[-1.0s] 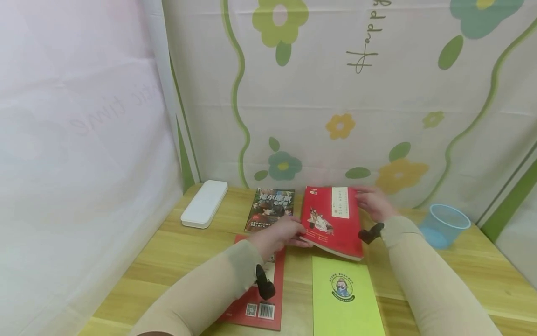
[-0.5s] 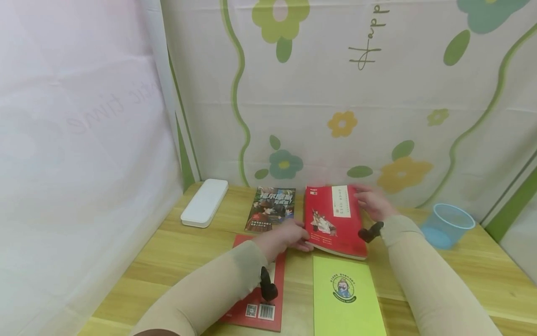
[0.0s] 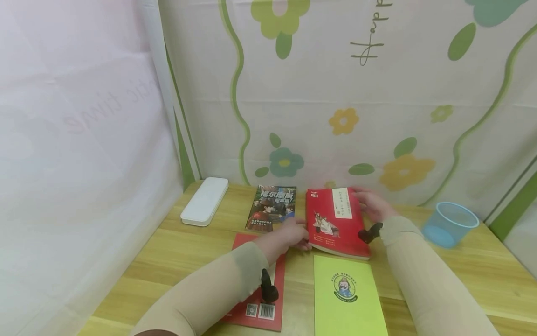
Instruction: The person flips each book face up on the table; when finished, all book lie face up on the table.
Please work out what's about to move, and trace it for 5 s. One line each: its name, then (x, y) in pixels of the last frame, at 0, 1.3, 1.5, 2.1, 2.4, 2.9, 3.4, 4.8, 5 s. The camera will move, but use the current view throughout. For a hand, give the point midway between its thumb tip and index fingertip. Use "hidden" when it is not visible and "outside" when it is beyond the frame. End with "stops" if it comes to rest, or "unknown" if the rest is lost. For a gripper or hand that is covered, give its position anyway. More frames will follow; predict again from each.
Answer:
left hand: (309, 230) (310, 232) (296, 222) (240, 254) (226, 276) (204, 302) (201, 309) (214, 313) (216, 314)
right hand: (351, 191) (357, 196) (345, 200) (290, 235) (283, 245) (275, 259) (275, 264) stops

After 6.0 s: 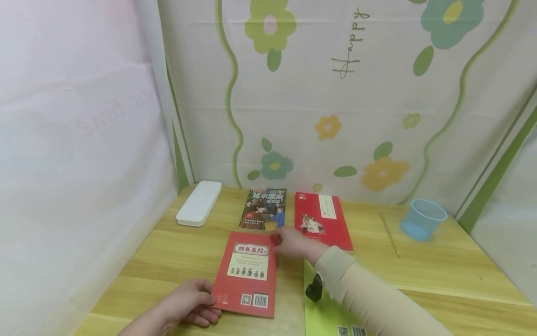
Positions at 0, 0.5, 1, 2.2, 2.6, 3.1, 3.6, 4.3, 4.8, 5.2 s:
red book with cartoon panels: (247, 272) (247, 273) (248, 270) (255, 247) (255, 246) (259, 246) (258, 244) (257, 242) (259, 252) (260, 253)
left hand: (216, 302) (215, 303) (215, 301) (220, 273) (223, 278) (228, 281) (229, 285) (233, 284) (230, 267) (229, 243)
right hand: (270, 246) (274, 240) (278, 231) (287, 210) (286, 206) (284, 205) (283, 205) (285, 201) (283, 205) (282, 206)

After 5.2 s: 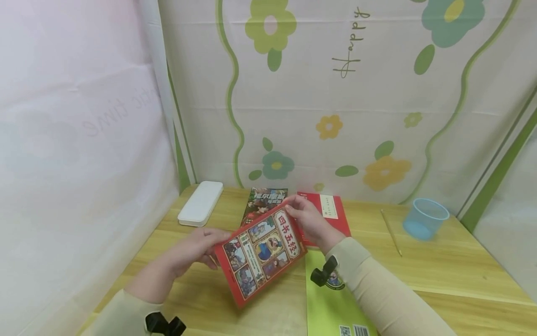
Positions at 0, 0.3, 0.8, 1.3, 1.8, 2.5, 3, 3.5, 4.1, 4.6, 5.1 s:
red book with cartoon panels: (261, 253) (263, 256) (263, 263) (258, 262) (249, 249) (253, 256) (253, 263) (252, 267) stops
left hand: (230, 242) (233, 245) (239, 251) (230, 248) (218, 242) (223, 262) (226, 272) (227, 280) (224, 280) (222, 281) (219, 283)
right hand: (283, 206) (282, 208) (277, 213) (276, 215) (282, 221) (283, 227) (283, 230) (280, 236) (281, 236) (281, 237) (287, 233)

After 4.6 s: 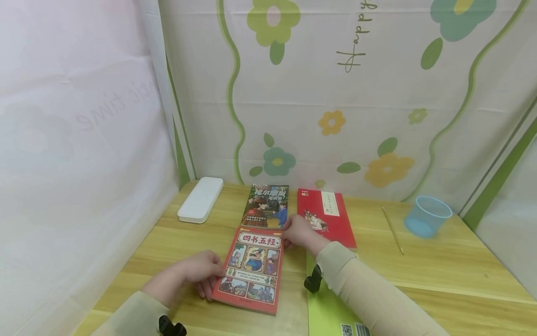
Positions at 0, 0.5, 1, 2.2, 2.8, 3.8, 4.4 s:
left hand: (223, 280) (220, 282) (249, 274) (302, 293) (302, 290) (304, 287) (311, 295)
right hand: (282, 235) (288, 231) (327, 232) (350, 269) stops

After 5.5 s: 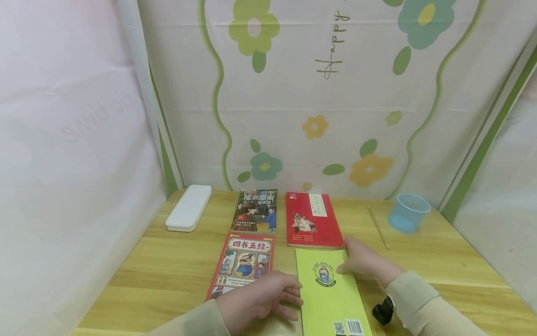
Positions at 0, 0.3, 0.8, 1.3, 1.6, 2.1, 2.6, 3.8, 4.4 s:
yellow book: (331, 290) (331, 290) (333, 287) (332, 282) (332, 276) (329, 265) (327, 260) (327, 256) (326, 253)
left hand: (302, 294) (302, 294) (301, 291) (300, 292) (302, 294) (299, 289) (295, 284) (293, 285) (295, 290)
right hand: (339, 263) (339, 259) (343, 249) (344, 245) (347, 240) (353, 231) (355, 225) (359, 218) (351, 216)

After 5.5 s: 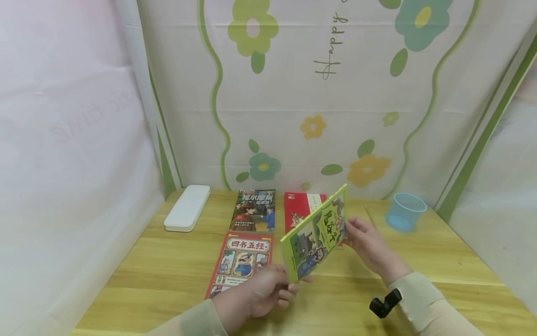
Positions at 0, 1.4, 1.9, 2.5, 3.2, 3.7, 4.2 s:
yellow book: (316, 235) (316, 255) (319, 265) (321, 277) (322, 284) (322, 289) (322, 289)
left hand: (304, 279) (286, 252) (289, 276) (290, 293) (292, 309) (292, 316) (293, 315)
right hand: (344, 229) (347, 234) (345, 237) (341, 240) (337, 246) (335, 251) (340, 253)

